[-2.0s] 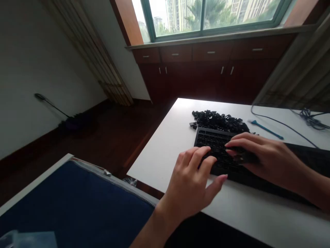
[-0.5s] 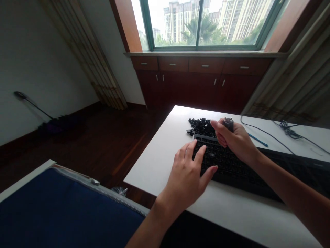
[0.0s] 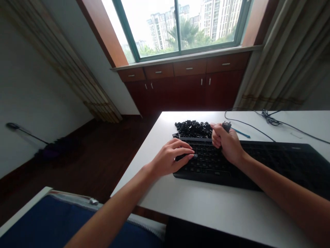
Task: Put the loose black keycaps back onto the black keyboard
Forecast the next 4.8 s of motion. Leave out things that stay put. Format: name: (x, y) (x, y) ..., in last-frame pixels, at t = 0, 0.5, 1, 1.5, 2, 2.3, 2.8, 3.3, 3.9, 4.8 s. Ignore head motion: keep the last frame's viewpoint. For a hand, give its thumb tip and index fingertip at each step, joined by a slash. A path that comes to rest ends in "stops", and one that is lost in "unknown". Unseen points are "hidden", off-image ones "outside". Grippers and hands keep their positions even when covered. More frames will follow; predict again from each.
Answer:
small black tool with metal tip: (226, 127) (225, 128) (224, 129) (223, 129) (222, 130) (220, 130) (220, 130) (223, 129) (199, 129) (194, 137)
left hand: (192, 157)/(196, 154) (194, 160)/(198, 159) (192, 160)/(198, 158) (192, 161)/(198, 159) (191, 160)/(197, 158) (190, 159)/(198, 156) (190, 160)/(199, 157) (194, 161)/(195, 152) (184, 145)/(185, 147) (188, 124)/(189, 127)
right hand: (212, 124)/(220, 136) (211, 126)/(219, 137) (212, 126)/(218, 136) (211, 126)/(217, 137) (210, 126)/(216, 138) (209, 127)/(215, 139) (209, 127)/(216, 139) (210, 124)/(216, 138) (185, 124)/(193, 139) (179, 134)/(190, 149)

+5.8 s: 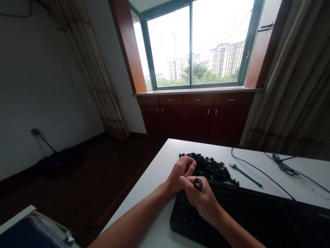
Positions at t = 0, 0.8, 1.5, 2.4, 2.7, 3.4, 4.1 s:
small black tool with metal tip: (198, 184) (193, 197) (195, 196) (195, 196) (195, 196) (195, 196) (232, 198)
black keycap: hidden (181, 169) (179, 169) (186, 169) (191, 160) (189, 170) (207, 182)
left hand: (195, 163)/(195, 166) (179, 167)/(184, 165) (176, 172)/(182, 168) (190, 172)/(191, 167) (192, 163)/(192, 156) (185, 173)/(189, 166) (205, 184)/(207, 178)
right hand: (182, 178)/(193, 196) (176, 194)/(194, 205) (177, 194)/(194, 205) (177, 192)/(194, 205) (178, 192)/(195, 205) (177, 194)/(194, 205) (215, 197)/(215, 179)

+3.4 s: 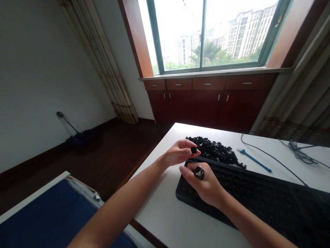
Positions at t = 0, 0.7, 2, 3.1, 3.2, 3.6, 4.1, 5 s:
small black tool with metal tip: (199, 173) (238, 178) (250, 209) (249, 212) (249, 212) (249, 212) (247, 212) (250, 215)
black keycap: (194, 150) (212, 162) (221, 190) (220, 192) (220, 193) (220, 193) (219, 193) (222, 190)
left hand: (190, 152)/(195, 147) (210, 163)/(213, 158) (214, 193)/(218, 184) (214, 196)/(217, 187) (214, 196)/(218, 187) (214, 196)/(219, 186) (214, 199)/(216, 184) (211, 199)/(217, 179)
right hand: (182, 169)/(198, 180) (219, 175)/(221, 160) (228, 200)/(225, 187) (227, 204)/(224, 189) (227, 204)/(224, 189) (227, 204)/(224, 189) (226, 203)/(220, 187) (227, 203)/(223, 186)

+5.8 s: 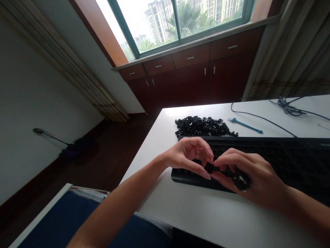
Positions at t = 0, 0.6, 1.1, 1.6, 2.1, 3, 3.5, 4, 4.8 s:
black keycap: (209, 168) (209, 168) (211, 168) (210, 168) (210, 168) (210, 168) (213, 161) (212, 158) (213, 157)
left hand: (205, 180)/(209, 158) (204, 180)/(209, 159) (204, 180)/(208, 159) (203, 177)/(209, 162) (203, 177)/(207, 163) (204, 179)/(208, 163) (208, 167)/(210, 155) (208, 164)/(216, 154) (208, 163)/(216, 149)
right hand: (218, 176)/(217, 168) (218, 176)/(217, 167) (219, 175)/(217, 166) (219, 176)/(217, 167) (219, 177)/(217, 168) (219, 177)/(217, 168) (221, 170)/(220, 161) (222, 168)/(211, 154) (222, 166)/(214, 155)

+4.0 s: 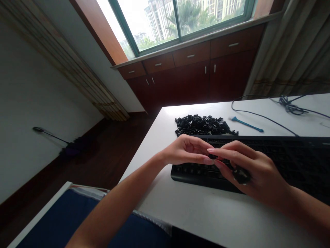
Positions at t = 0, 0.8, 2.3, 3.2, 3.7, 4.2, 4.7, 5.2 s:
small black tool with metal tip: (241, 175) (242, 176) (209, 187) (181, 138) (181, 148) (182, 149) (192, 138) (186, 153)
black keycap: (212, 156) (213, 156) (190, 172) (176, 176) hidden hidden hidden hidden
left hand: (208, 163)/(216, 153) (208, 162)/(216, 148) (197, 133)/(197, 134) (186, 121)/(187, 124) (180, 116)/(182, 119) stops
right hand: (222, 167)/(211, 153) (222, 165)/(214, 154) (208, 178)/(193, 175) (161, 140)/(185, 152) (160, 149)/(181, 164) (161, 151)/(182, 165) (171, 137)/(192, 153) (164, 154)/(185, 168)

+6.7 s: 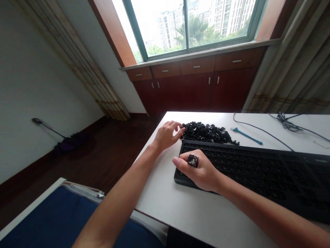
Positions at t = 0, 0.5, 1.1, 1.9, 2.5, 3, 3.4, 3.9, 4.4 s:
small black tool with metal tip: (193, 161) (190, 162) (189, 162) (190, 162) (203, 145) (224, 122) (211, 128) (211, 128) (209, 132)
black keycap: hidden hidden hidden (183, 135) (183, 136) (181, 124) (192, 128) (192, 130) (188, 130)
left hand: (184, 130)/(182, 128) (180, 129)/(183, 126) (187, 135)/(186, 131) (184, 135)/(183, 134) (185, 136)/(184, 134) (181, 121)/(183, 122) (190, 124)/(194, 126) (192, 124)/(196, 126) (188, 121)/(190, 125)
right hand: (174, 162)/(193, 170) (173, 165)/(192, 173) (173, 165)/(193, 172) (173, 164)/(193, 172) (183, 144)/(199, 157) (209, 118)/(218, 131) (198, 127)/(198, 122) (197, 127)/(196, 125) (198, 129)/(195, 125)

